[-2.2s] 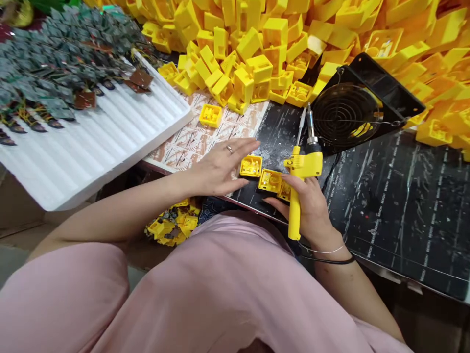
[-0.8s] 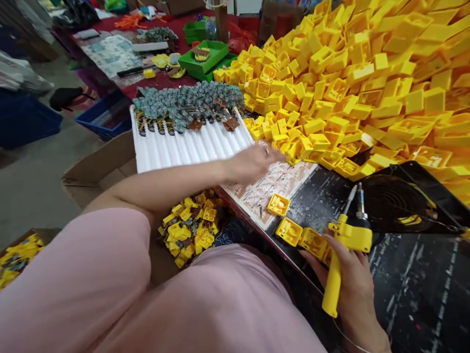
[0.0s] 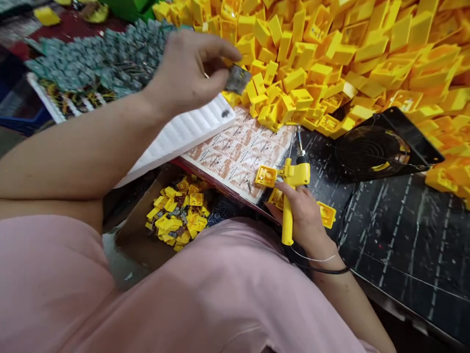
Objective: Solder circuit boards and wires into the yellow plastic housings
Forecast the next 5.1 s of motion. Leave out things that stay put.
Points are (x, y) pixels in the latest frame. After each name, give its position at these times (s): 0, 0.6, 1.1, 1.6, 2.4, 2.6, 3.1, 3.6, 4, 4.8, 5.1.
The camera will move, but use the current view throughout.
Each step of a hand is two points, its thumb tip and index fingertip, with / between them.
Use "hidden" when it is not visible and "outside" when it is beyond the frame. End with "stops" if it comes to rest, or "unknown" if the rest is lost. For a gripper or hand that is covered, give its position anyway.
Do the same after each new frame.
yellow soldering gun: (295, 176) (282, 151) (292, 161) (297, 181) (306, 217) (303, 216) (321, 217) (320, 212) (322, 212) (315, 218) (306, 216)
yellow plastic housing: (266, 176) (265, 176) (270, 184) stops
yellow plastic housing: (277, 198) hidden hidden (294, 190) stops
small green circuit board with wires: (237, 79) (236, 167) (248, 166) (247, 177) hidden hidden hidden hidden hidden hidden hidden
left hand: (227, 76)/(241, 63) (231, 169)/(234, 164) (245, 153)/(244, 155) (259, 180)/(256, 182) (260, 181)/(255, 182) (261, 180)/(255, 182) (261, 180)/(255, 181) (260, 179)/(253, 182) (258, 177)/(257, 179) (260, 179)/(257, 185) (264, 178)/(254, 182)
right hand: (273, 199)/(275, 182) (263, 184)/(262, 163) (266, 190)/(270, 169) unknown

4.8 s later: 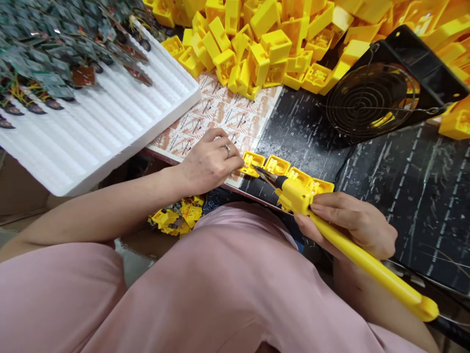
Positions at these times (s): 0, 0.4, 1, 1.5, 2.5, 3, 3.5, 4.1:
yellow soldering gun: (297, 196) (287, 195) (291, 196) (289, 195) (290, 195) (300, 193) (298, 193) (307, 190)
right hand: (293, 208)/(308, 211) (285, 208)/(299, 213) (294, 212)/(300, 217) (293, 208)/(300, 215) (292, 208)/(301, 216) (300, 209)/(307, 216) (298, 208)/(303, 203) (305, 201)/(327, 181)

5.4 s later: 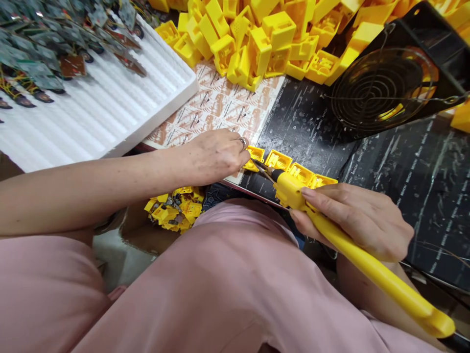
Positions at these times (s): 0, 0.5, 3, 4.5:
yellow soldering gun: hidden (298, 191) (354, 168) (298, 149)
yellow plastic housing: (278, 162) (278, 162) (278, 162) (270, 170)
left hand: (236, 154)/(231, 161) (238, 154)/(233, 161) (240, 145)/(234, 148) (184, 24)/(197, 52)

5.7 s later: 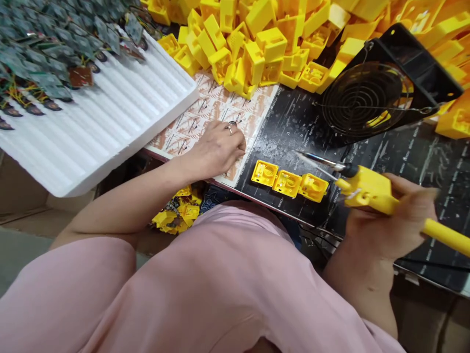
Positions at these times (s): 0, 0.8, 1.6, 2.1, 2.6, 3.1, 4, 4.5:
yellow soldering gun: (367, 189) (307, 209) (299, 210) (318, 209) (323, 203) (322, 202) hidden hidden
left hand: (241, 150)/(239, 154) (253, 169)/(247, 175) (254, 171)/(248, 171) (255, 169)/(247, 171) (249, 166)/(248, 160) (253, 161)/(255, 165) (257, 163)/(254, 164) (257, 161)/(255, 160)
right hand: (429, 201)/(379, 182) (307, 225)/(319, 224) (302, 226)/(312, 231) (327, 231)/(325, 235) (320, 211)/(359, 194) (317, 216)/(349, 203) unknown

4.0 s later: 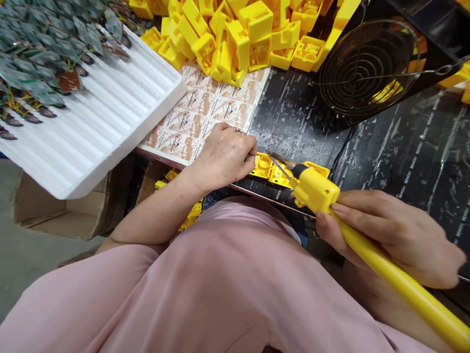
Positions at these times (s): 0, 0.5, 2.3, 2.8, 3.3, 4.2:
yellow soldering gun: hidden hidden (325, 147) (330, 162) (320, 174) (304, 193)
yellow plastic housing: (281, 174) (281, 174) (282, 164) (264, 166) stops
yellow plastic housing: (317, 170) (317, 170) (297, 177) (283, 177) (288, 175) (288, 175)
small green circuit board with wires: hidden hidden hidden (227, 161) (237, 165) hidden

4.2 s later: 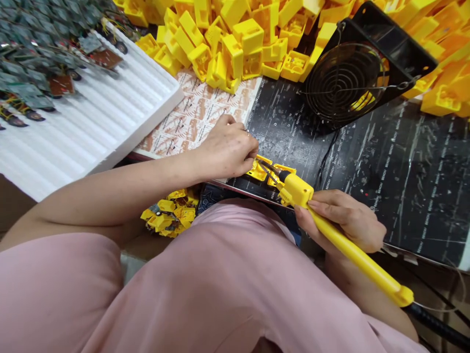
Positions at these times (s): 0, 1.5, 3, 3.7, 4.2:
yellow soldering gun: (297, 191) (308, 156) (276, 151) stops
yellow plastic housing: (283, 174) (277, 183) hidden hidden hidden
left hand: (250, 156)/(246, 160) (227, 168)/(223, 167) (228, 156)/(231, 156) (224, 155)/(230, 153) (224, 153)/(230, 156)
right hand: (292, 205)/(307, 213) (280, 175)/(276, 165) (254, 175)/(256, 155) stops

